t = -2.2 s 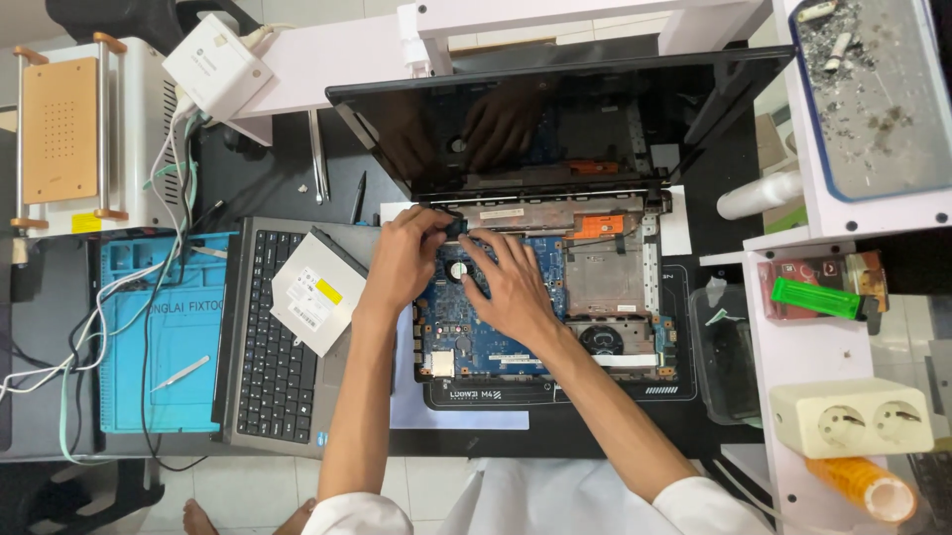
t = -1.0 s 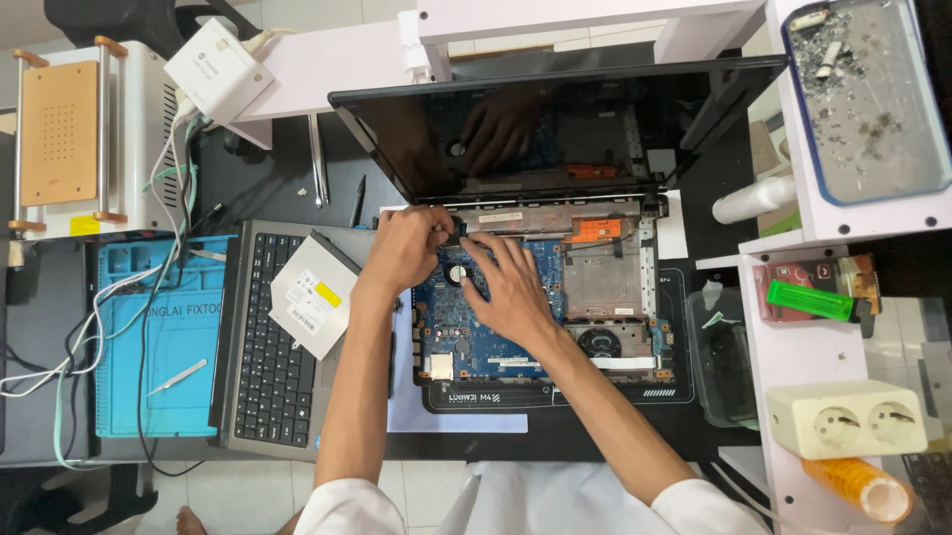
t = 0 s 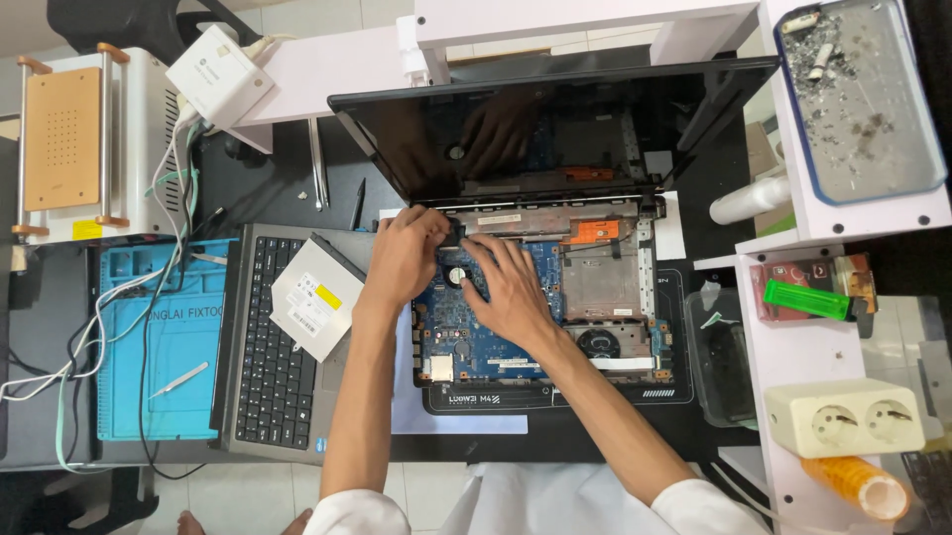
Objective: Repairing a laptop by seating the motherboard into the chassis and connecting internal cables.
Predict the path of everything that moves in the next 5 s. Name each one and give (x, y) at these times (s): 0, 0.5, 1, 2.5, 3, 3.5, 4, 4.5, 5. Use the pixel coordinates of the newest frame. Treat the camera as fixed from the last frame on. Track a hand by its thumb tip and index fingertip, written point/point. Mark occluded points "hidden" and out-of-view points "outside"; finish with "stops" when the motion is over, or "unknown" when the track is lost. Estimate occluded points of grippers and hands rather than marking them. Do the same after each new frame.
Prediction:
left hand: (434, 239)/(446, 233) (439, 242)/(433, 239) (430, 236)/(430, 221) (439, 240)/(441, 225) stops

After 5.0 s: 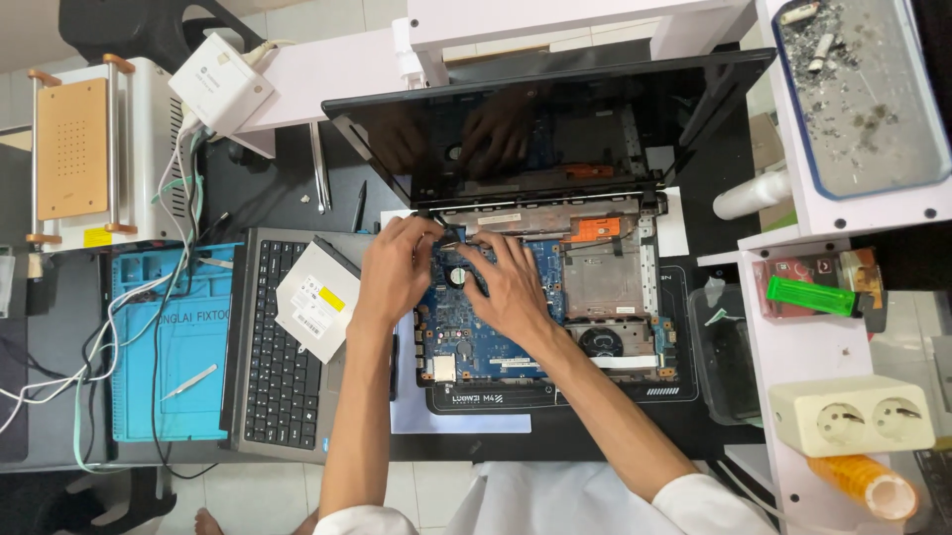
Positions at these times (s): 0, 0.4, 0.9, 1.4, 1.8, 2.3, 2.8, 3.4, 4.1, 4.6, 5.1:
left hand: (426, 236)/(437, 227) (437, 244)/(447, 233) (436, 245)/(444, 232) (431, 254)/(439, 242) (430, 251)/(436, 239) (428, 253)/(432, 241) (428, 257)/(434, 244) (429, 253)/(435, 240) (437, 251)/(444, 243) (441, 253)/(449, 243) (407, 260)/(416, 243)

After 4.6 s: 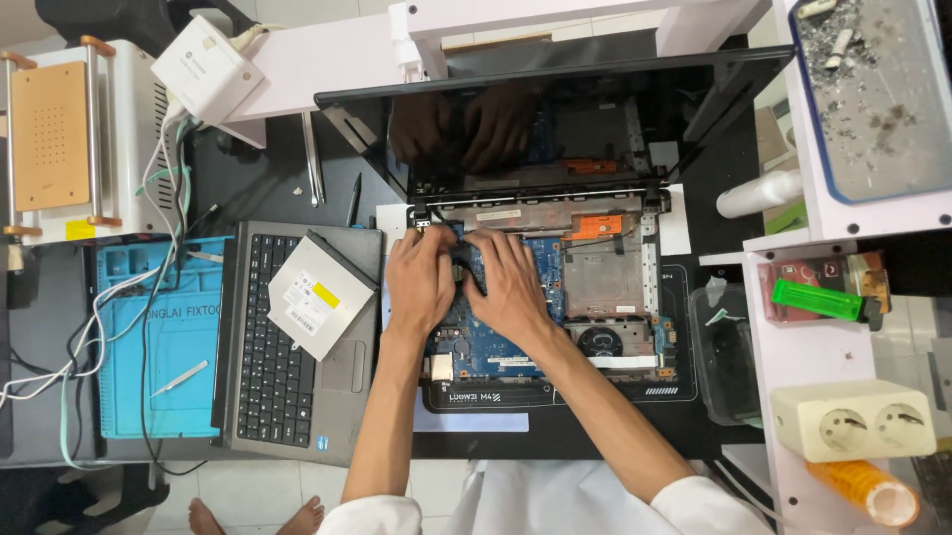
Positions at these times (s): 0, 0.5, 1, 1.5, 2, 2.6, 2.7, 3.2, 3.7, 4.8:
left hand: (440, 251)/(448, 241) (405, 259)/(415, 242) (425, 264)/(430, 242) (419, 262)/(425, 246) (414, 258)/(419, 223) (431, 242)/(433, 221) (428, 242)/(429, 209) (428, 233)/(428, 225) (419, 237)/(425, 222) (426, 261)/(433, 231)

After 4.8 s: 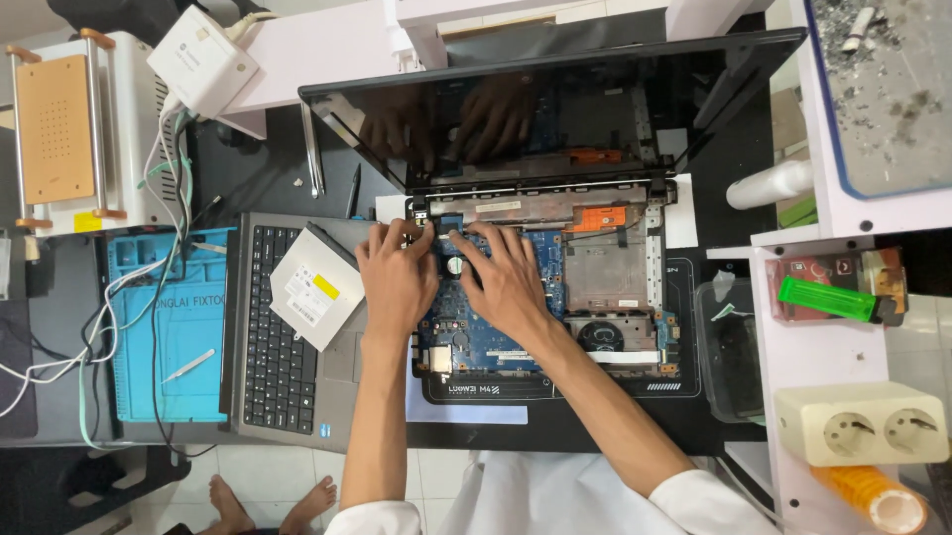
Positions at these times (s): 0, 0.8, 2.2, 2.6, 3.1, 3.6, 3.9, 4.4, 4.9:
left hand: (424, 256)/(431, 225) (424, 257)/(429, 227) (420, 248)/(429, 218) (420, 250)/(427, 217) (417, 237)/(427, 210) (424, 220)/(429, 205) (424, 219)/(427, 206) (421, 223)/(423, 210) (425, 254)/(430, 232)

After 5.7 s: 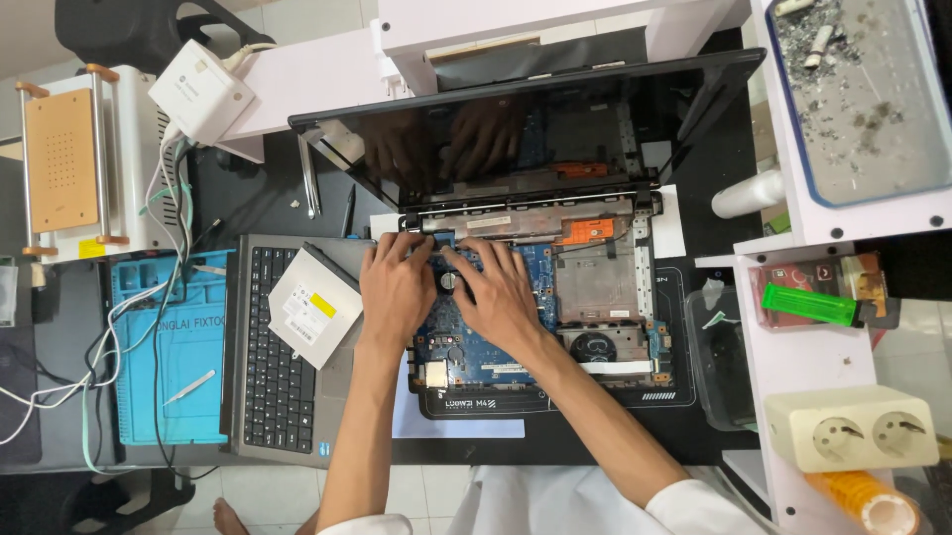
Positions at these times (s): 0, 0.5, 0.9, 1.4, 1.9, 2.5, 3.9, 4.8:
left hand: (424, 269)/(431, 245) (426, 274)/(425, 238) (414, 260)/(420, 233) (410, 266)/(416, 226) (417, 269)/(421, 239) (424, 284)/(417, 253) (438, 282)/(417, 252) (429, 266)/(408, 236)
right hand: (460, 286)/(447, 250) (459, 285)/(446, 250) (460, 286)/(447, 250) (459, 285)/(449, 246) (460, 286)/(447, 247) (459, 283)/(445, 251) (625, 342)/(623, 324) (627, 356)/(630, 328)

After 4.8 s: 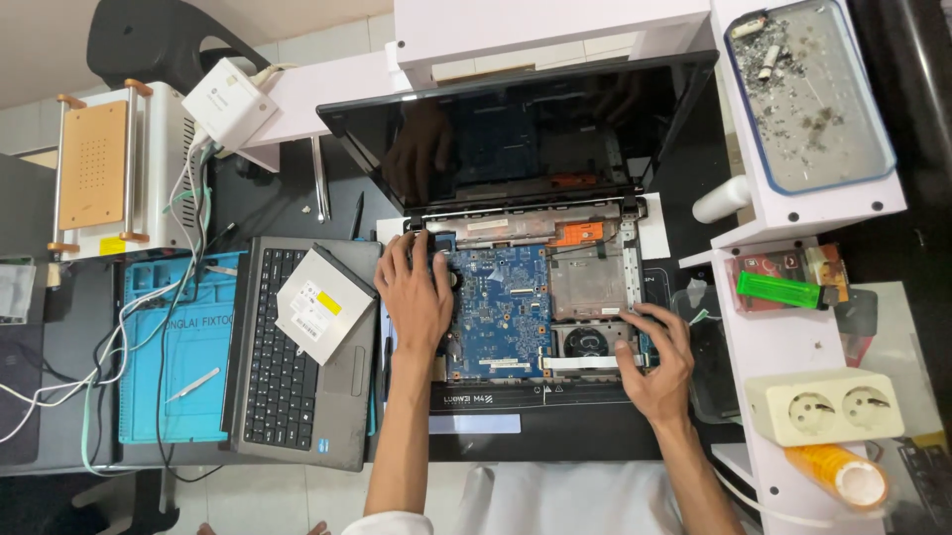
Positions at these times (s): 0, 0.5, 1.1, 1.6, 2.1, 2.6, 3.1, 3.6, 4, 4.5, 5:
left hand: (439, 255)/(420, 228) (443, 237)/(427, 218) (452, 266)/(428, 236) (445, 261)/(423, 237) (441, 255)/(420, 234) (428, 261)/(418, 238) (432, 257)/(426, 239) (442, 258)/(431, 238) (438, 284)/(427, 255) (468, 274)/(446, 243) (463, 270)/(444, 241)
right hand: (623, 342)/(625, 314) (625, 341)/(625, 314) (633, 334)/(633, 314) (593, 294)/(602, 260) (594, 292)/(601, 254) (594, 293)/(604, 257) stops

